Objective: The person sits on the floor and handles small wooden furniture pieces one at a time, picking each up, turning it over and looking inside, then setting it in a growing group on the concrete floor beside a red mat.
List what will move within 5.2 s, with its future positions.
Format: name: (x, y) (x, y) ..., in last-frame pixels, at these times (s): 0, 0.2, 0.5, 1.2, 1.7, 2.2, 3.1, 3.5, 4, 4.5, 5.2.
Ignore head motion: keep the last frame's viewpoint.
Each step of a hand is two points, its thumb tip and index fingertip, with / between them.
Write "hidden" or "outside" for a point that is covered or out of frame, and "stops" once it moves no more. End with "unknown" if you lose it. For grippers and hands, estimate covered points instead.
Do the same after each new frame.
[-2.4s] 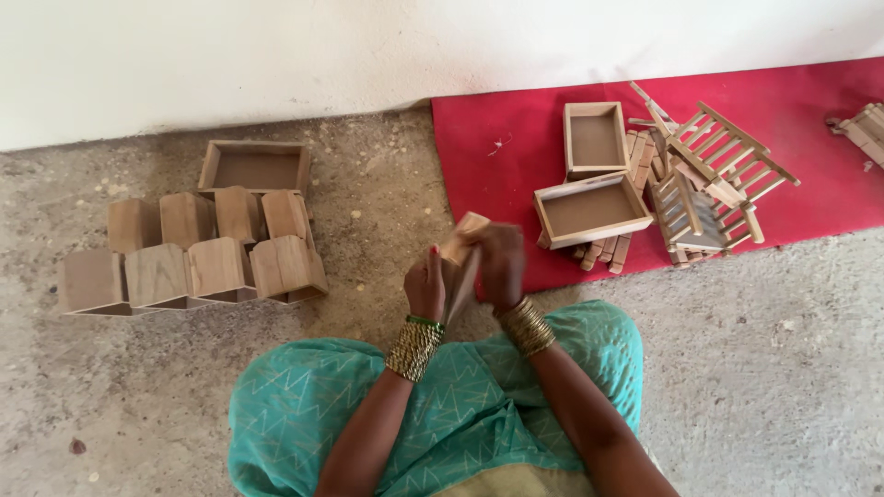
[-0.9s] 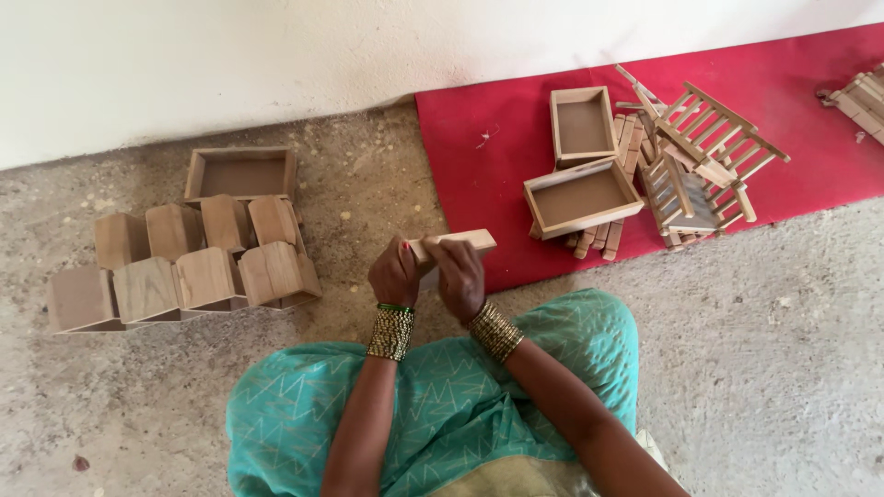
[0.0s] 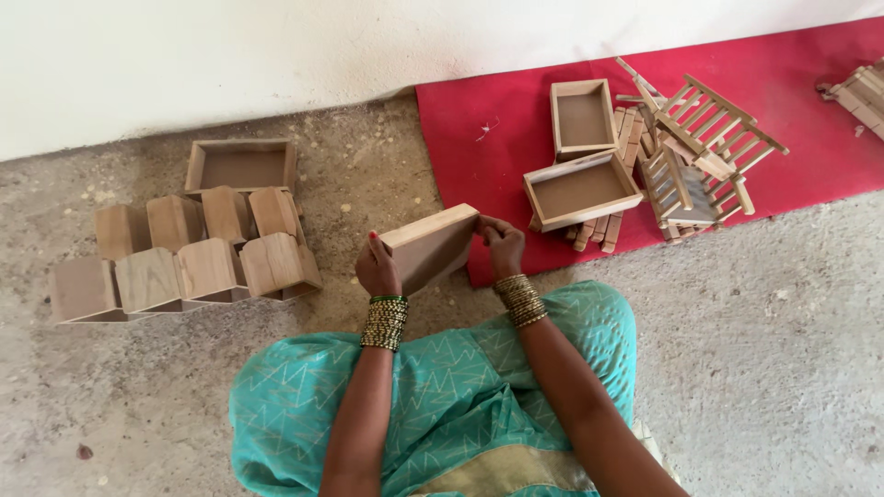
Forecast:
shallow wooden tray: (428, 248) (425, 244) (434, 236) (426, 263) (447, 253) (441, 237) (376, 190) (386, 206) (176, 170) (180, 159) (312, 135)
shallow wooden tray: (242, 167) (242, 167) (242, 167) (242, 167) (242, 167) (242, 167) (242, 167) (242, 167) (272, 166) (307, 157) (299, 176)
left hand: (369, 227)/(388, 251) (355, 224)/(378, 253) (376, 221)/(384, 247) (414, 232)/(372, 210) (430, 248)/(403, 219) (416, 227)/(395, 210) (360, 215)/(347, 216) (359, 212)/(345, 201) (180, 236)/(160, 250) (182, 230)/(168, 232) (176, 209)/(150, 220)
right hand: (486, 220)/(480, 209) (478, 226)/(469, 217) (504, 213)/(497, 205) (447, 260)/(445, 251) (457, 241)/(459, 233) (464, 245)/(453, 239) (498, 218)/(489, 222) (472, 188)/(450, 219) (283, 162)/(308, 182) (326, 148)/(344, 165) (368, 110)/(389, 122)

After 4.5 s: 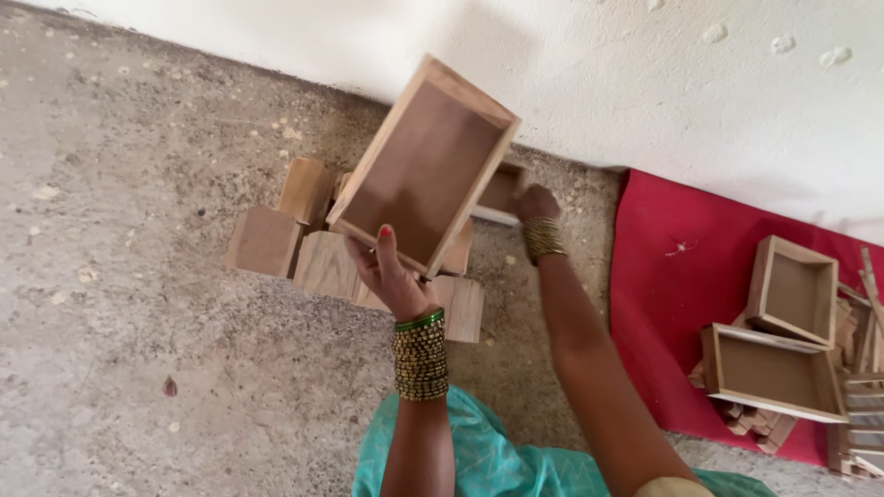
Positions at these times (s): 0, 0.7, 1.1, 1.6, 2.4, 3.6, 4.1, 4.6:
shallow wooden tray: (427, 166) (528, 180) (499, 180) stops
shallow wooden tray: (497, 191) (486, 209) stops
shallow wooden tray: (773, 373) (773, 373) (773, 373) (773, 373) (773, 373) (581, 363) (575, 333) (560, 331)
left hand: (383, 230)/(355, 215) (397, 214)/(351, 200) (381, 223)/(349, 214) (396, 222)/(364, 212) (411, 216)/(375, 203) (571, 374)/(609, 339) (566, 317)/(543, 319) (553, 301)/(528, 308)
right hand: (509, 184)/(518, 209) (582, 176)/(591, 193) (537, 178)/(551, 196) (534, 170)/(550, 200) (558, 198)/(559, 219) (610, 384)/(625, 383) (651, 340)/(655, 325) (579, 337)/(596, 311)

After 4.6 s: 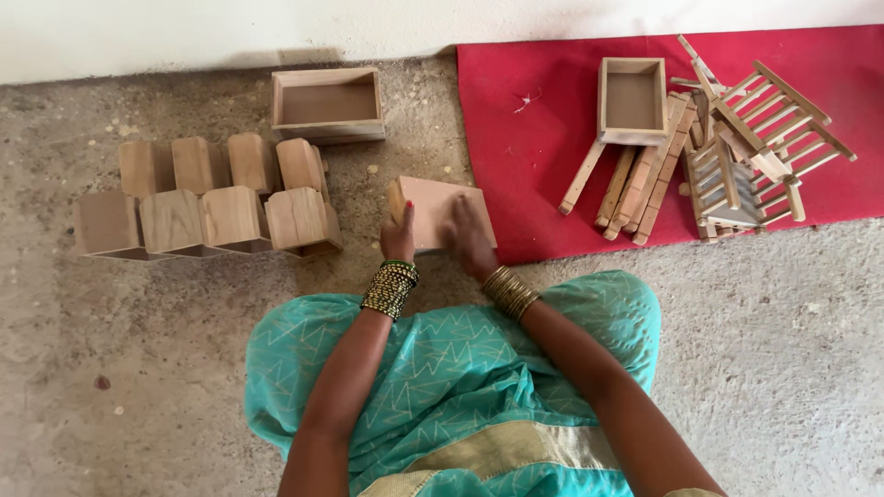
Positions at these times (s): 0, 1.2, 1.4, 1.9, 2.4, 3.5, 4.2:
shallow wooden tray: (442, 215) (441, 218) (446, 216) (449, 217) (462, 223) (469, 226) (466, 238)
left hand: (412, 188)/(407, 206) (386, 192)/(399, 209) (395, 193)/(407, 210) (396, 196)/(406, 208) (411, 201)/(418, 202) (426, 204)/(430, 208) (411, 200)/(439, 206)
right hand: (444, 209)/(455, 182) (423, 260)/(432, 215) (427, 227)/(426, 182) (425, 241)/(436, 194) (440, 227)/(457, 182) (536, 172)/(518, 174) (427, 246)/(431, 209)

